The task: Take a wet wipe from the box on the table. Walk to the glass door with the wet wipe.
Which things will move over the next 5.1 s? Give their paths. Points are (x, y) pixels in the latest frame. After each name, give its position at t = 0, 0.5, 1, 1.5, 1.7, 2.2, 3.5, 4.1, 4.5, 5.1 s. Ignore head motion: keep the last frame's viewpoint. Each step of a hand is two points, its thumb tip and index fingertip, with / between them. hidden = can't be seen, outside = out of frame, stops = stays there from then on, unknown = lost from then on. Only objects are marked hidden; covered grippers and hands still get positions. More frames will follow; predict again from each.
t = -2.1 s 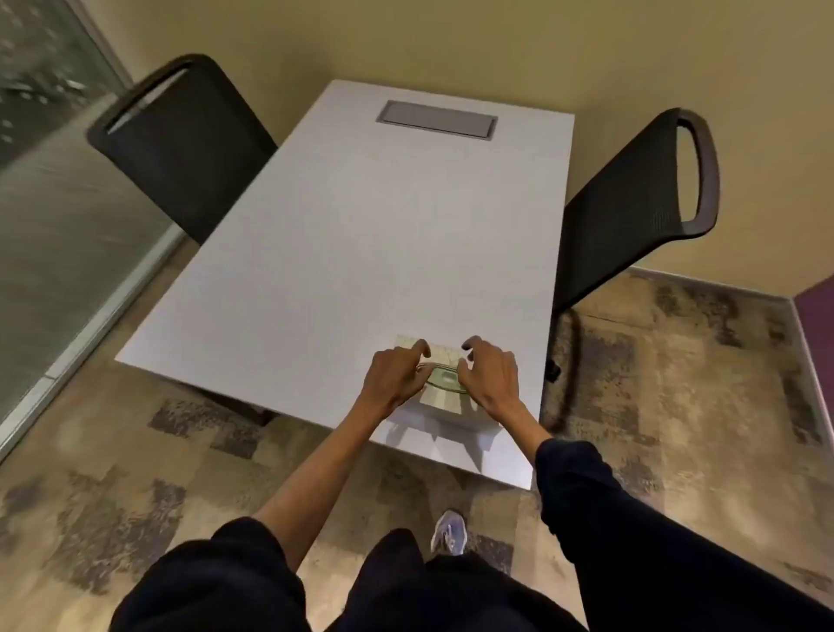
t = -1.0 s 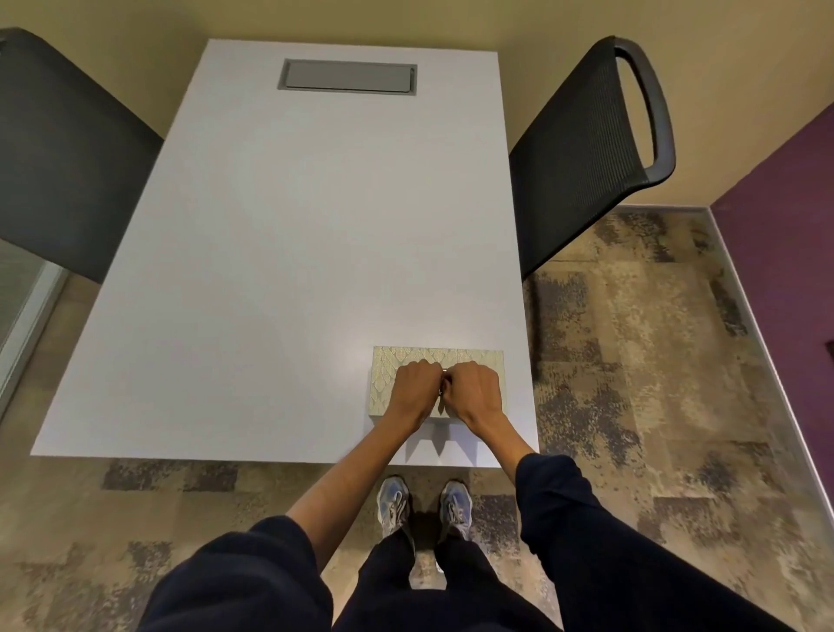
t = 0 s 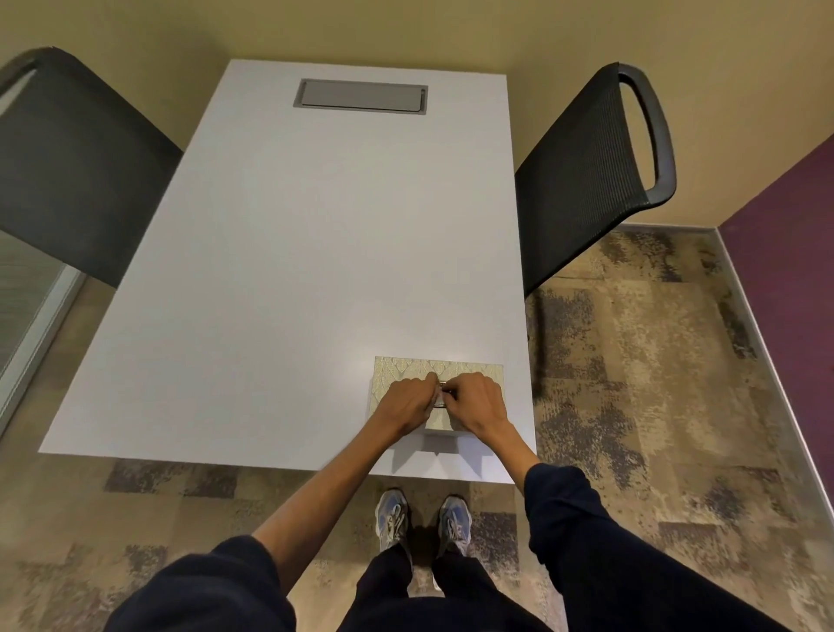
white wet wipe: (440, 390) (440, 388) (450, 387) (453, 380) (457, 377) (456, 360) (703, 459) outside outside hidden
left hand: (437, 386)/(430, 385) (437, 389)/(429, 383) (443, 384)/(439, 383) (439, 384)/(438, 389) (435, 379)/(433, 393) (431, 356)/(433, 362) (689, 439)/(684, 437) outside outside outside
right hand: (450, 392)/(448, 402) (448, 387)/(448, 390) (458, 382)/(457, 383) (472, 366)/(469, 368) (481, 365)/(478, 359) (482, 350)/(480, 347) (739, 485)/(741, 482) outside outside outside

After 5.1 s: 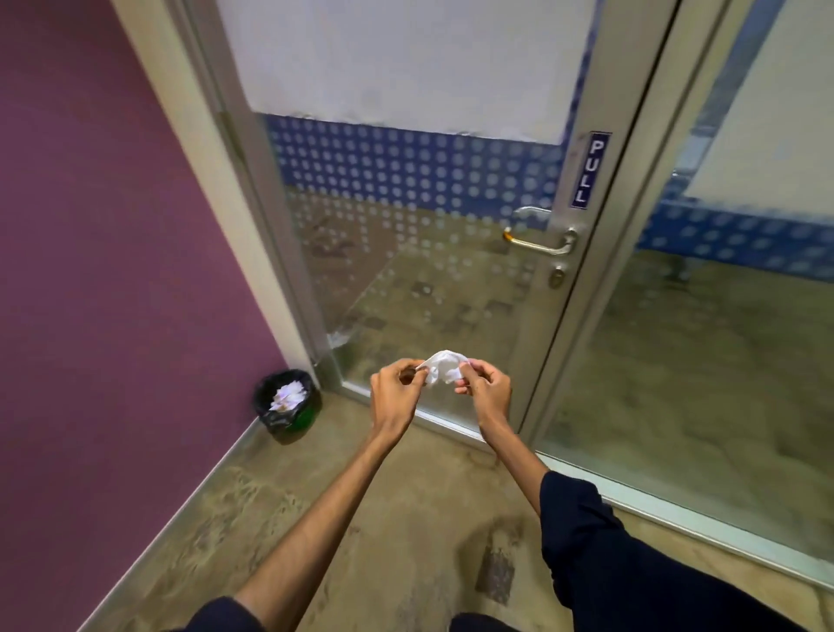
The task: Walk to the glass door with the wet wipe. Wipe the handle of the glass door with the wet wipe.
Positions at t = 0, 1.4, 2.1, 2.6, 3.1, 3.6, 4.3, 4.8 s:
white wet wipe: (444, 366) (598, 137) (585, 139) (563, 186) (588, 117) (558, 202) (568, 174) (580, 140)
left hand: (426, 372)/(428, 371) (534, 118)/(521, 102) (532, 102)/(522, 64) stops
right hand: (462, 369)/(461, 366) (591, 161)/(598, 135) (592, 154)/(586, 128) (571, 192)/(562, 178) (594, 126)/(589, 109) (564, 211)/(552, 200) (576, 178)/(569, 168) (586, 147)/(580, 133)

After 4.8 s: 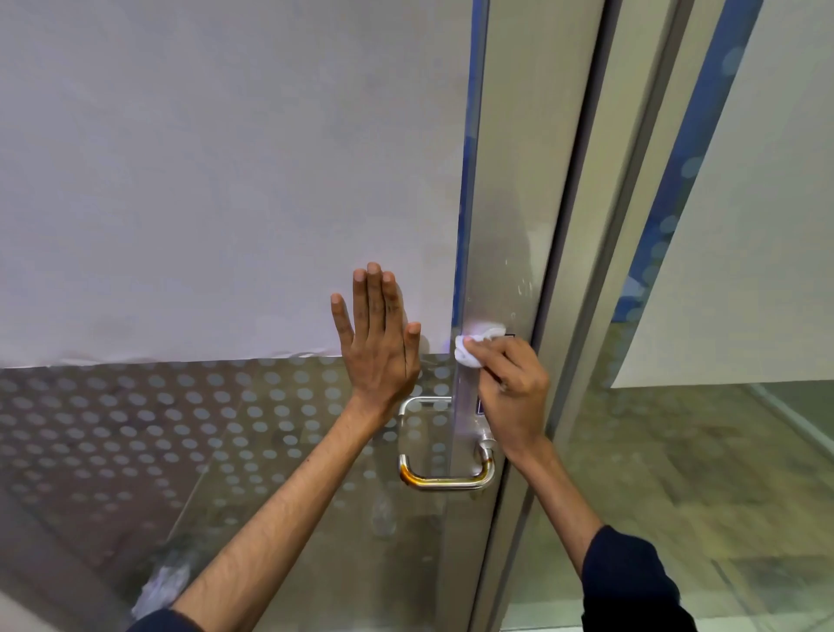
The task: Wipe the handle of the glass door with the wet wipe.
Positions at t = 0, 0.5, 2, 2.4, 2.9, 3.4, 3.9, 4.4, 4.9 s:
white wet wipe: (476, 345) (470, 396) (471, 474) (454, 483) (394, 481) (396, 460) (450, 494) (395, 469) (485, 476)
left hand: (403, 315)/(373, 269) (402, 316)/(371, 270) (398, 331)/(369, 286) stops
right hand: (486, 353)/(473, 336) (482, 408)/(469, 388) (473, 475)/(456, 466) (444, 482)/(448, 465) (402, 495)/(395, 483) (390, 462)/(402, 459) (473, 513)/(448, 480) (398, 480)/(405, 475) (506, 476)/(472, 462)

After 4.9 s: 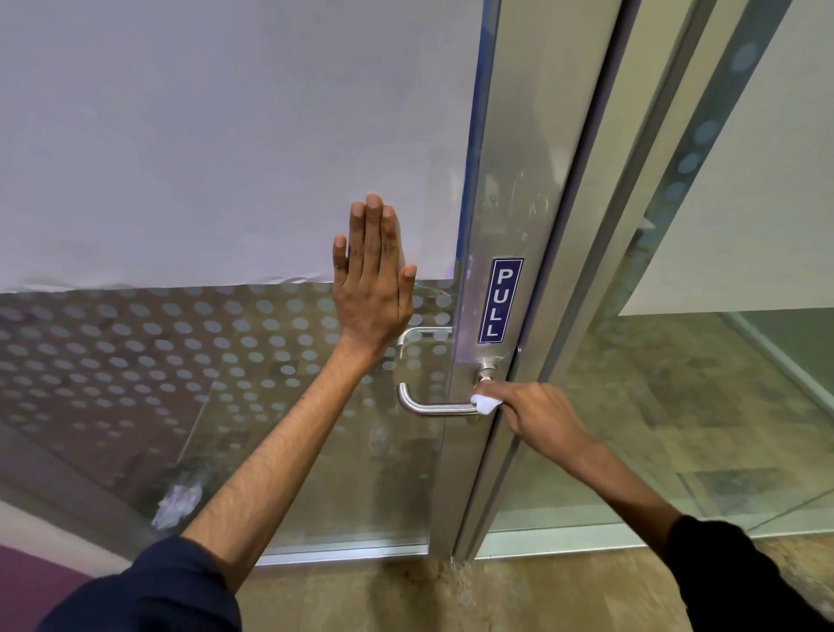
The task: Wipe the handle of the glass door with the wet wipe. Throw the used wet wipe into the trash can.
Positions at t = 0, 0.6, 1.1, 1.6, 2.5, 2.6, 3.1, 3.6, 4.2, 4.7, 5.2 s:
white wet wipe: (485, 403) (420, 403) (441, 419) (478, 394) (415, 387) (421, 382) (460, 344) (489, 357) (536, 443) (379, 500) outside
left hand: (398, 254)/(370, 202) (400, 255)/(371, 203) (399, 254)/(369, 203) (398, 254)/(369, 201) (399, 254)/(371, 202) (399, 254)/(372, 202) (428, 292)/(419, 246) (461, 358)/(469, 346) (522, 441)/(521, 437) (363, 509)/(365, 501) outside
right hand: (506, 402)/(472, 389) (440, 431)/(428, 400) (467, 438)/(430, 399) (491, 403)/(469, 381) (421, 390)/(413, 370) (426, 382)/(420, 365) (478, 351)/(464, 323) (503, 364)/(502, 343) (550, 452)/(552, 436) (401, 506)/(389, 491) (194, 610)/(183, 604)

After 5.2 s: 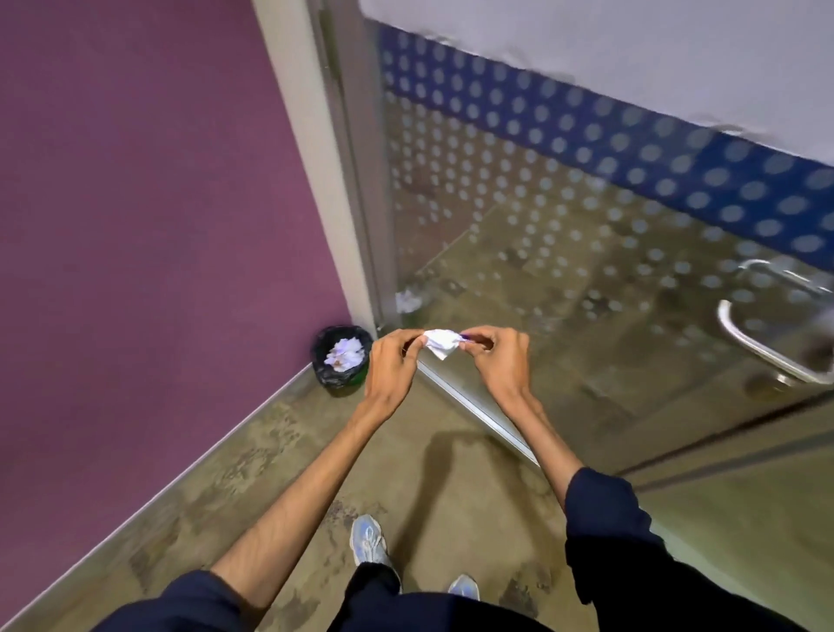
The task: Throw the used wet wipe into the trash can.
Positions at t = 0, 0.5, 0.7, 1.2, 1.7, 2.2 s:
white wet wipe: (442, 343) (313, 301) (294, 289) (300, 267) (317, 288) (317, 288)
left hand: (424, 336)/(427, 334) (294, 308)/(298, 302) (275, 295)/(279, 291) (285, 273)/(288, 267) (298, 283)/(294, 272) (295, 265)/(286, 256)
right hand: (464, 346)/(460, 337) (335, 299)/(334, 294) (316, 289)/(315, 284) (313, 265)/(312, 262) (330, 274)/(331, 270) (309, 259)/(318, 263)

